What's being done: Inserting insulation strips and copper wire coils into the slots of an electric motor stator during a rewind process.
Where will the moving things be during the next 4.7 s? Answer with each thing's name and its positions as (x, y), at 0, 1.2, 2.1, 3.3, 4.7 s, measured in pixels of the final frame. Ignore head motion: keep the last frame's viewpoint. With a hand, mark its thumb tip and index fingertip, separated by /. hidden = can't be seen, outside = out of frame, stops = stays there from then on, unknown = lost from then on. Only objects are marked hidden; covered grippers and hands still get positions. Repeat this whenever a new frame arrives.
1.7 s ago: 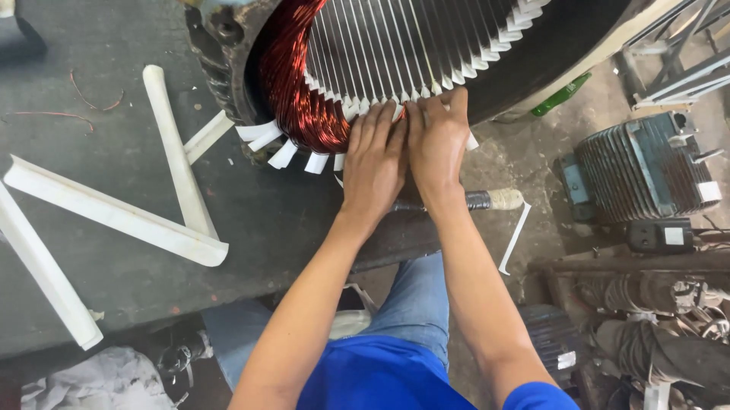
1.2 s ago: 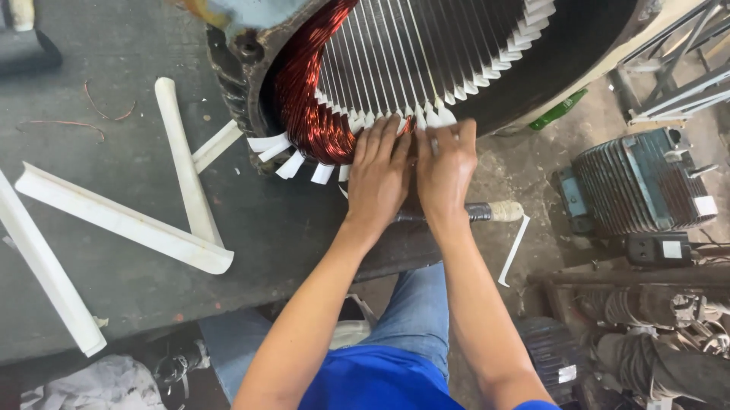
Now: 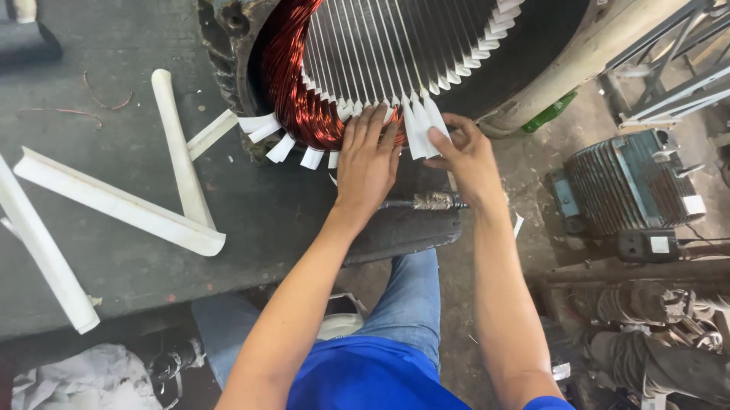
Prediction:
long white insulation strip: (34, 233) (34, 233) outside (371, 270) (424, 208)
left hand: (398, 149)/(395, 127) (398, 147)/(394, 127) outside (395, 314)/(395, 314) (399, 146)/(401, 152)
right hand: (437, 126)/(446, 116) (404, 140)/(423, 143) (310, 288)/(303, 276) (456, 317)/(440, 299) (407, 161)/(412, 150)

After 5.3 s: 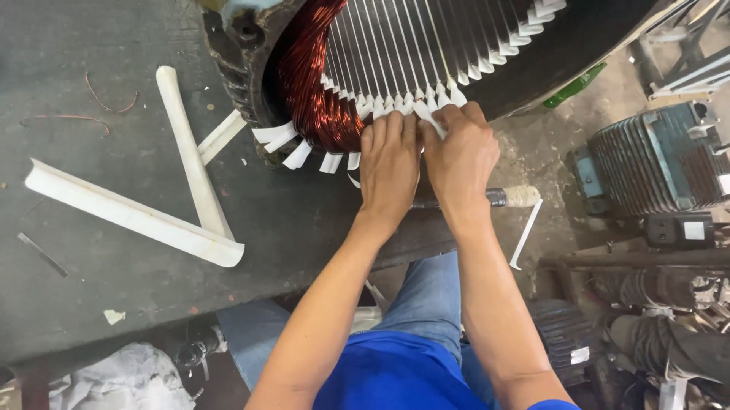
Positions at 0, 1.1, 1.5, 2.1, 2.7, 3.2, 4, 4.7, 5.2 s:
left hand: (420, 142)/(411, 123) (404, 153)/(409, 126) (403, 150)/(409, 124) stops

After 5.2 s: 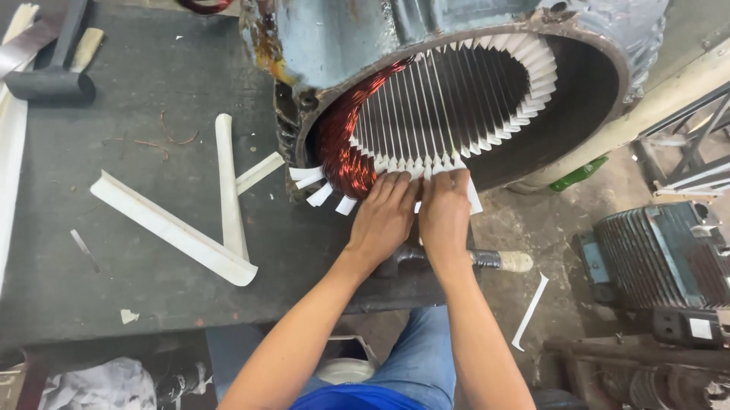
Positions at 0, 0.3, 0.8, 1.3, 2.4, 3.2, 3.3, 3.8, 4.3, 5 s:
long white insulation strip: (428, 173) (426, 177) (428, 175) (433, 200) (432, 195) (430, 195) (431, 196) (433, 184) (427, 177) (438, 199)
left hand: (412, 204)/(415, 182) (412, 204)/(415, 182) (412, 207)/(416, 184) (435, 200)/(433, 210) (443, 201)/(441, 206) (434, 201)/(435, 208) (433, 200)/(437, 206) (419, 217)/(426, 206) (408, 209)/(411, 188) (429, 221)/(426, 208)
right hand: (424, 184)/(431, 185) (424, 184)/(431, 186) (426, 182)/(435, 181) (463, 189)/(452, 200) (448, 196)/(442, 209) (438, 212)/(434, 201) (444, 213)/(447, 204) (425, 181)/(440, 176) (427, 173)/(434, 176) (509, 227)/(508, 221)

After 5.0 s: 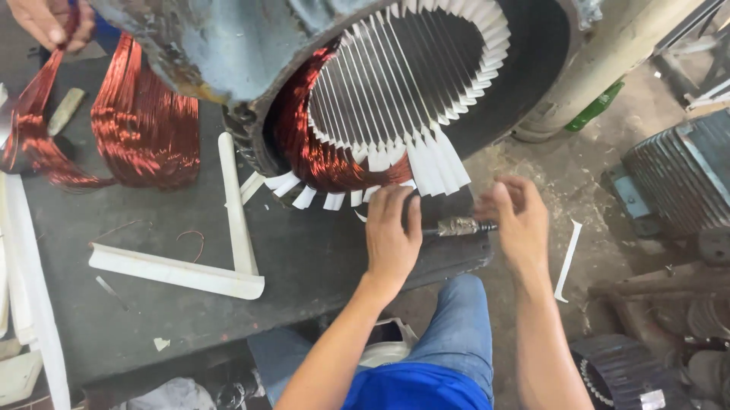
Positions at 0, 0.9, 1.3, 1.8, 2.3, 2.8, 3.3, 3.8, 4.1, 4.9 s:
long white insulation strip: (420, 171) (421, 165) (417, 165) (417, 166) (421, 170) (414, 156) (419, 175) stops
narrow folded white insulation paper: (236, 205) (236, 205) (236, 205) (236, 205) (236, 205) (236, 205) (236, 205) (236, 205) (236, 205) (207, 273)
left hand: (415, 195)/(411, 182) (432, 171)/(433, 175) (434, 174)/(434, 175) (436, 175)/(435, 174) (420, 168)/(432, 175) (404, 187)/(398, 170) (380, 211)/(384, 181) (245, 297)/(229, 281) (205, 322)/(199, 306) (232, 288)/(236, 284)
right hand: (497, 184)/(497, 178) (424, 167)/(432, 173) (428, 172)/(435, 174) (430, 163)/(432, 171) (456, 158)/(466, 143) (419, 156)/(407, 142) (397, 190)/(382, 174) (376, 239)/(371, 225) (289, 289)/(273, 270) (288, 351)/(272, 349)

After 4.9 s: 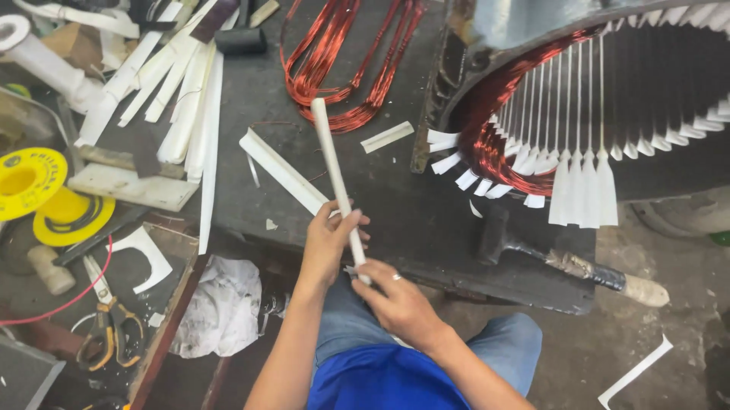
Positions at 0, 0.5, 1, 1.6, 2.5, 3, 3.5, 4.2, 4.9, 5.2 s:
narrow folded white insulation paper: (339, 188) (295, 225) (485, 250) (581, 105) (593, 88) (595, 79) (597, 92) (588, 98) (594, 97) (595, 95)
wide folded white insulation paper: (290, 179) (303, 185) (680, 263) (657, 150) (634, 101) (627, 78) (623, 91) (616, 97) (629, 94) (634, 92)
left hand: (353, 210)/(352, 210) (306, 260)/(300, 248) (469, 276)/(477, 256) (611, 121)/(579, 96) (597, 111)/(615, 87) (612, 107)/(621, 79) (653, 73)/(624, 51) (639, 70)/(627, 47) (644, 164)/(634, 110) (644, 155)/(646, 112)
right hand: (372, 285)/(362, 275) (344, 230)/(348, 223) (708, 393)/(705, 387) (694, 247)/(695, 226) (635, 177)/(634, 159) (627, 146)/(620, 149) (649, 204)/(656, 193) (585, 228)/(590, 237) (584, 224)/(587, 233) (583, 225)/(587, 231)

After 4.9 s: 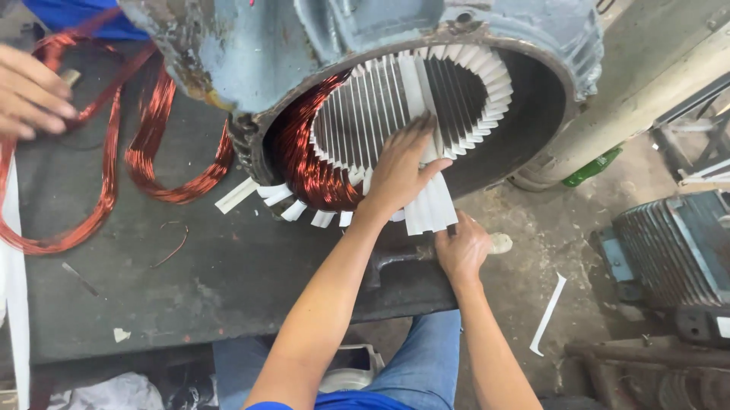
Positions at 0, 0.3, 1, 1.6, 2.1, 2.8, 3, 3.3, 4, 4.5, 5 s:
right hand: (445, 220)/(450, 227) (444, 221)/(450, 224) (445, 221)/(450, 227) (449, 220)/(456, 232) (449, 216)/(458, 230) (450, 216)/(459, 233) (450, 217)/(458, 233) (448, 216)/(458, 228) (449, 220)/(462, 238) (447, 218)/(461, 239) (448, 217)/(454, 234)

